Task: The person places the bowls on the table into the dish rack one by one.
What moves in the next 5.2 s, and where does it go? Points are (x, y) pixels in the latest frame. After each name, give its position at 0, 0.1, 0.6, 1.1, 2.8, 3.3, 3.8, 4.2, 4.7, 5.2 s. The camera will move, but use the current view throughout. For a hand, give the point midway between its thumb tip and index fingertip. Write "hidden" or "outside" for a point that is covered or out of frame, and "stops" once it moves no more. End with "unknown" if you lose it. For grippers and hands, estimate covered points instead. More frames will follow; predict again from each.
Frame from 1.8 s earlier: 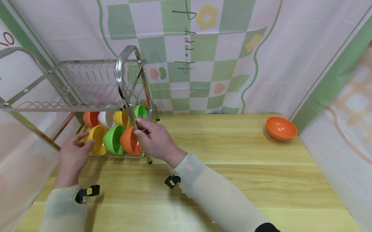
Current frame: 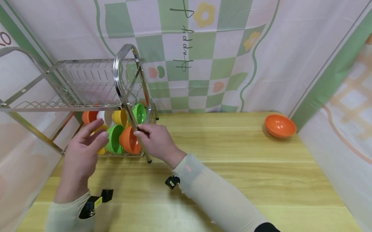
orange plastic bowl: (280, 126) (280, 126) (280, 126) (280, 126) (280, 126) (280, 126) (282, 127) (281, 127) (276, 128) (271, 128)
left hand: (113, 125) (119, 123) (138, 121) (140, 120) (145, 127) stops
right hand: (142, 132) (142, 131) (144, 136) (145, 136) (286, 127) (304, 134) (295, 130) (293, 128) unknown

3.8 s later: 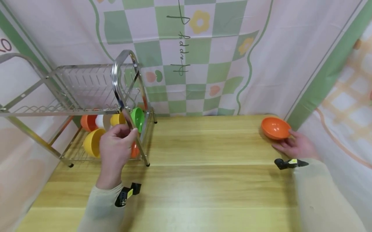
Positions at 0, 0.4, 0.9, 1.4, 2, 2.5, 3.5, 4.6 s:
orange plastic bowl: (276, 128) (276, 128) (271, 129) (266, 130) (251, 131) (244, 134) (227, 137) (204, 149)
left hand: (143, 130) (143, 130) (143, 131) (143, 131) (143, 131) (143, 131) (193, 142) (197, 143)

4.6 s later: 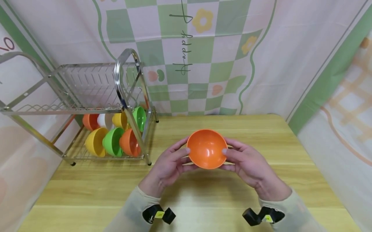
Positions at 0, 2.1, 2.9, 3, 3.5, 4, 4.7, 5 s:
orange plastic bowl: (206, 149) (67, 148) (65, 144) (68, 143) (75, 141) (79, 141) stops
left hand: (199, 143) (57, 148) (65, 144) (69, 143) (79, 139) (83, 139) (80, 137) (80, 137)
right hand: (227, 144) (140, 130) stops

